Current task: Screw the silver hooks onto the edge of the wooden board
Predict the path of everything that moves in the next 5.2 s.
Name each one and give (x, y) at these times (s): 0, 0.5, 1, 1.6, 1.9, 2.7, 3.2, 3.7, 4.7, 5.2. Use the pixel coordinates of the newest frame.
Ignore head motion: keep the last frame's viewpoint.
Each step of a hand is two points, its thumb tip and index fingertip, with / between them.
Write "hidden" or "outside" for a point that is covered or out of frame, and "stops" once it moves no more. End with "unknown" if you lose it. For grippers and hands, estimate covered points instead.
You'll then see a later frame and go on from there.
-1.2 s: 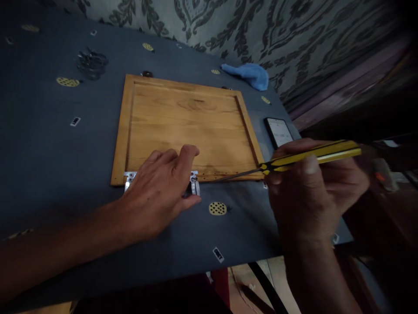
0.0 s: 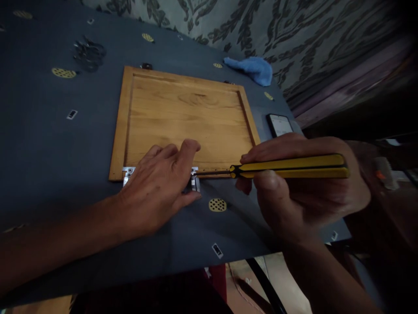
yellow and black screwdriver: (271, 168) (263, 148) (262, 150) (249, 146) (254, 152) (298, 148) (268, 153) (263, 163) (259, 163) (248, 159)
right hand: (245, 168)/(250, 158) (227, 161)/(234, 175) (220, 161)/(222, 156) (221, 163)/(216, 142) (219, 163)/(224, 157) (265, 145)/(254, 151) (235, 153)/(238, 151) (224, 169)/(237, 154) (221, 174)/(236, 157) (209, 174)/(220, 154)

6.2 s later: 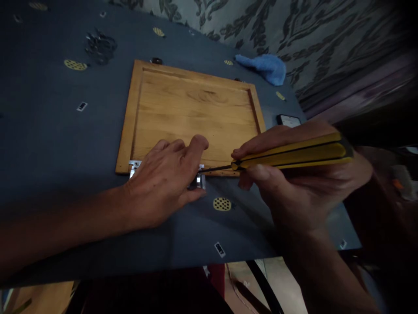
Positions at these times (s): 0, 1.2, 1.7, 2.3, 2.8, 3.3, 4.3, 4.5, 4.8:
yellow and black screwdriver: (277, 158) (310, 147) (276, 157) (276, 161) (274, 156) (277, 160) (274, 172) (278, 164) (285, 151)
right hand: (240, 159)/(248, 151) (284, 145)/(268, 149) (241, 158)/(255, 147) (240, 169)/(249, 146) (254, 170)/(258, 135) (250, 169)/(266, 142) (239, 180)/(251, 161) unknown

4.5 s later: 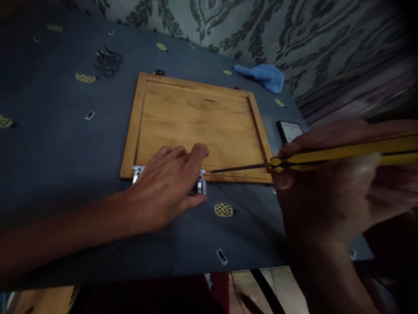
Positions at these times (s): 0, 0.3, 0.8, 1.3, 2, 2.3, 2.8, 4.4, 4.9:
yellow and black screwdriver: (273, 171) (278, 159) (287, 160) (272, 166) (268, 165) (269, 171) (269, 172) (269, 180) (292, 161)

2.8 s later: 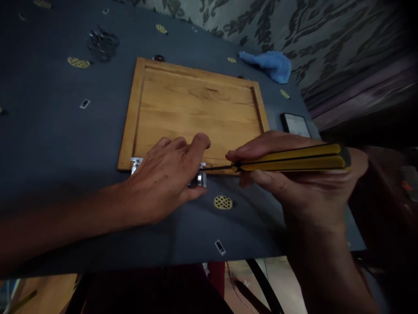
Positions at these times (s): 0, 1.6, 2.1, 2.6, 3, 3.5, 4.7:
yellow and black screwdriver: (277, 162) (276, 171) (303, 151) (281, 155) (279, 168) hidden (277, 164)
right hand: (237, 172)/(242, 158) (223, 183)/(234, 169) (245, 160)/(250, 149) (233, 164)/(240, 163) (229, 177)/(229, 161) unknown

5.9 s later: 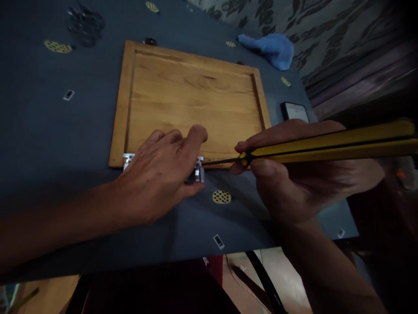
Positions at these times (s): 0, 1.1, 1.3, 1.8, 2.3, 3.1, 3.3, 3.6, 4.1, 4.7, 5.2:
yellow and black screwdriver: hidden (281, 153) (279, 159) (280, 153) (281, 158) (282, 144) (296, 146) (287, 147) (280, 152) (282, 159) (278, 154)

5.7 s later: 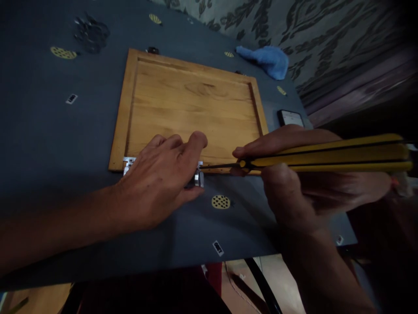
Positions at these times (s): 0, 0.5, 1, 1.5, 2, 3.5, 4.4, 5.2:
yellow and black screwdriver: (278, 162) (279, 163) (280, 167) (278, 165) (303, 152) (299, 149) (275, 158) (273, 145)

